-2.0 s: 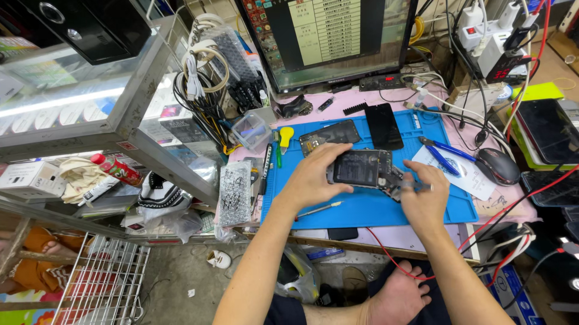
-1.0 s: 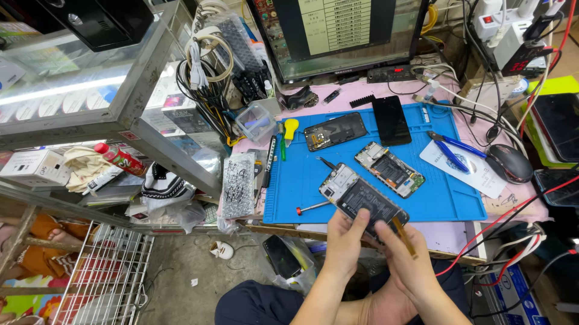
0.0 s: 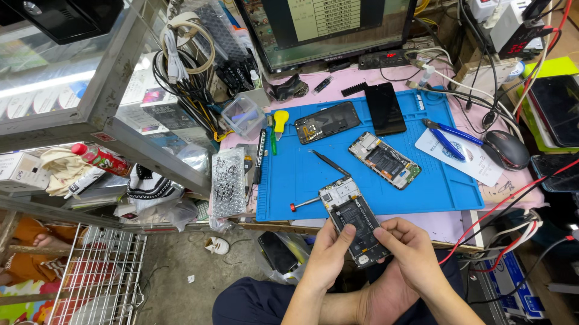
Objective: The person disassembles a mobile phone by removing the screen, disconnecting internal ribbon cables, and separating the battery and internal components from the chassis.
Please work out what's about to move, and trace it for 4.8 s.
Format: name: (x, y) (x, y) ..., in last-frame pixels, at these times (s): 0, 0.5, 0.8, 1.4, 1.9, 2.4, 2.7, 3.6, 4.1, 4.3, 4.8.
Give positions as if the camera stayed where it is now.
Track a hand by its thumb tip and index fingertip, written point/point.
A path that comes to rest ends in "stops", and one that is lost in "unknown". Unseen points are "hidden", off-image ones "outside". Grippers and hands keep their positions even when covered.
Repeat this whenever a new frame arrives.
phone chassis with black screen and exposed internals: (354, 222) (315, 232) (301, 241) (289, 237) (294, 240) (292, 240) (283, 235) (292, 232) (297, 214) (305, 215) (318, 230)
black phone back cover with orange flex cable: (327, 122) (327, 122) (322, 121) (325, 123) (327, 118) (335, 119) (358, 170) (355, 195) (340, 219) (334, 224) (331, 227)
left hand: (355, 225)/(359, 216) (330, 235)/(331, 228) (322, 244)/(322, 237) (316, 242)/(317, 235) (318, 242)/(319, 236) (314, 237)/(314, 230) (307, 232)/(303, 220) (309, 231)/(306, 218) (320, 215)/(316, 205) (321, 218)/(325, 204) (331, 235)/(333, 217)
right hand: (378, 232)/(374, 231) (354, 218)/(353, 214) (346, 120)/(339, 93) (352, 114)/(350, 107) (364, 115)/(360, 112) (373, 125)/(371, 119) (392, 188)/(394, 184) (372, 223)/(381, 204) (348, 259)/(362, 222) (337, 268)/(356, 228) (337, 268)/(355, 231)

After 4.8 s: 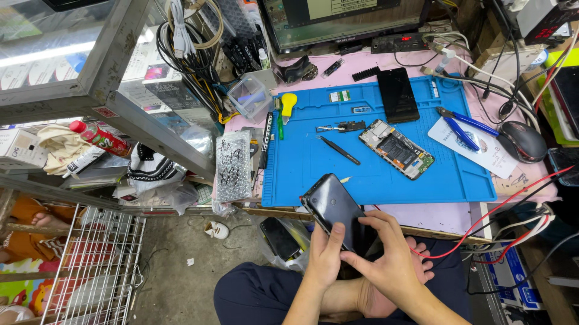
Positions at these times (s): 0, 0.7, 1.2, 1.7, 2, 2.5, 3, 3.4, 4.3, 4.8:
phone chassis with black screen and exposed internals: (333, 217) (350, 197) (379, 173) (430, 154) stops
black phone back cover with orange flex cable: (340, 215) (412, 185) (424, 192) (415, 211) (420, 215) (418, 234) (419, 237) (416, 240) (409, 255) (408, 257)
left hand: (338, 223)/(339, 205) (347, 201)/(340, 181) (352, 196)/(328, 168) (352, 126)/(351, 123) (357, 123)/(353, 119) (405, 194)/(404, 193) (406, 201)/(398, 197) (404, 206)/(396, 200) (390, 221)/(389, 221) (391, 218)/(393, 216)
right hand: (343, 256)/(362, 219) (429, 208)/(413, 190) (460, 204)/(417, 194) (450, 213)/(427, 199) (451, 216)/(427, 204) (447, 218)/(417, 212) (449, 219)/(412, 214) (443, 222)/(411, 217) (434, 233)/(403, 232) (432, 233)/(402, 233)

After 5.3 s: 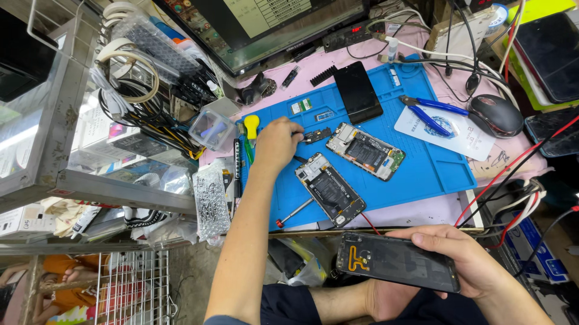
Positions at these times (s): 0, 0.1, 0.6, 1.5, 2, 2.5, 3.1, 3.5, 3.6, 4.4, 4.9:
black phone back cover with orange flex cable: (397, 261) (397, 260) (396, 255) (393, 272) (391, 272) (390, 273) (390, 276) (382, 279) (386, 277) (397, 260) (399, 249)
small black rectangular bracket: (295, 144) (295, 144) (295, 144) (295, 144) (295, 144) (295, 144) (295, 144) (295, 144) (295, 144) (296, 142) (277, 150)
left hand: (301, 138)/(302, 132) (302, 136)/(301, 133) (311, 164)/(315, 153) (374, 247)/(386, 224) (371, 244)/(384, 226) (371, 242)/(381, 229) (372, 250)/(382, 239) (370, 247)/(378, 236) (373, 247)/(379, 236) (293, 147)/(290, 142) (273, 145)/(271, 143)
right hand: (417, 234)/(390, 238) (416, 234)/(390, 238) (415, 227)/(388, 233) (414, 242)/(383, 242) (412, 243)/(382, 242) (409, 244)/(379, 243) (407, 246)/(378, 246) (403, 251)/(375, 250) (405, 248)/(377, 248) (420, 237)/(395, 235) (426, 227)/(397, 226)

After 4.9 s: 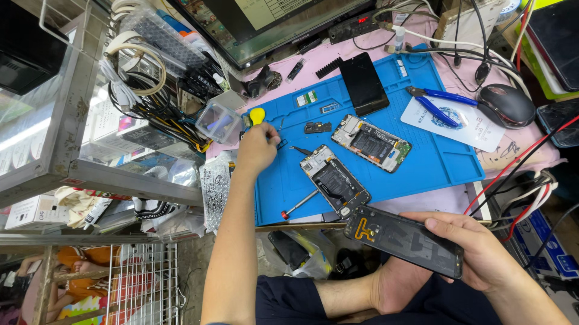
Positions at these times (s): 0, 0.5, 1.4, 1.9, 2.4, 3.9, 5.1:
phone chassis with black screen and exposed internals: (335, 181) (335, 181) (335, 181) (335, 181) (335, 181) (336, 213) (294, 239)
black phone back cover with orange flex cable: (404, 241) (402, 232) (416, 224) (413, 223) (415, 221) (376, 207) (364, 217)
left hand: (277, 138)/(275, 137) (315, 164)/(316, 162) (309, 168)/(308, 169) (306, 161)/(305, 161) (293, 157)/(287, 157) (335, 237)/(333, 249) (281, 241)/(289, 224)
right hand: (432, 219)/(402, 219) (434, 218)/(409, 211) (449, 214)/(426, 203) (448, 213)/(425, 202) (450, 212)/(427, 199) (392, 235)/(392, 202) (385, 242)/(379, 210)

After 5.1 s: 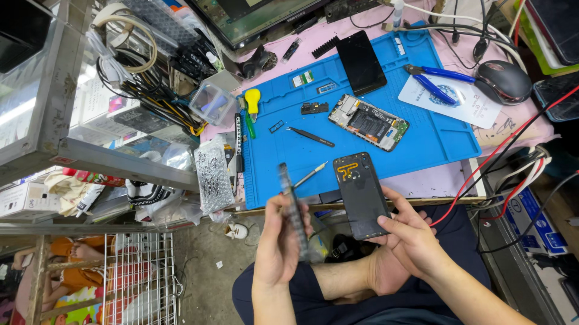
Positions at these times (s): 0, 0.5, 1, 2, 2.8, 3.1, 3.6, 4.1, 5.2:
phone chassis with black screen and exposed internals: (294, 212) (300, 200) (320, 209) (321, 185) (298, 194) (285, 194) (293, 202) (295, 211) (294, 215)
black phone back cover with orange flex cable: (363, 195) (365, 192) (362, 196) (355, 196) (362, 205) (353, 219) (351, 215) (335, 221) (336, 232)
left hand: (281, 216)/(289, 201) (291, 211)/(308, 202) (317, 217)/(326, 200) (317, 199)/(308, 176) (304, 211)/(298, 185) (294, 214)/(285, 185) (302, 219)/(279, 192) (322, 232)/(291, 201) (320, 237)/(287, 202)
right hand: (383, 219)/(377, 188) (385, 216)/(380, 185) (382, 219)/(376, 188) (370, 223)/(366, 190) (381, 223)/(369, 198) (377, 231)/(360, 208) (369, 234)/(362, 208) (343, 245)/(339, 220) (401, 185)/(407, 188)

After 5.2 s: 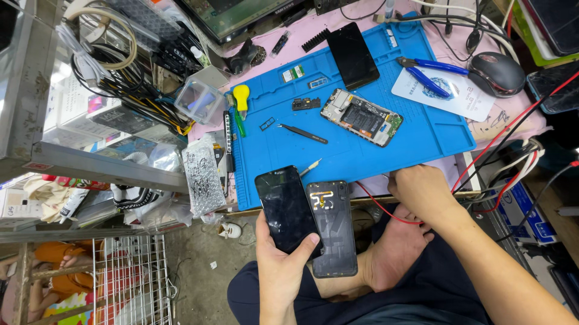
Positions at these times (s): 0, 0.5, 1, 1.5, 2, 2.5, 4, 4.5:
phone chassis with black screen and exposed internals: (289, 213) (300, 213) (298, 213) (296, 210) (309, 219) (326, 226) (327, 238) (327, 245)
black phone back cover with orange flex cable: (331, 228) (342, 230) (339, 229) (337, 228) (341, 227) (348, 226) hidden hidden
left hand: (315, 235)/(280, 199) (325, 235)/(291, 198) (324, 236)/(289, 198) (321, 233)/(288, 198) (309, 229)/(296, 204) (327, 234)/(313, 210) (323, 249)/(304, 218) (324, 256)/(308, 226)
right hand: (395, 178)/(401, 181) (353, 203)/(358, 198) (353, 188)/(352, 181) (357, 219)/(342, 203) (351, 221)/(335, 206) (351, 223)/(334, 205) (349, 215)/(336, 211) (354, 207)/(337, 210)

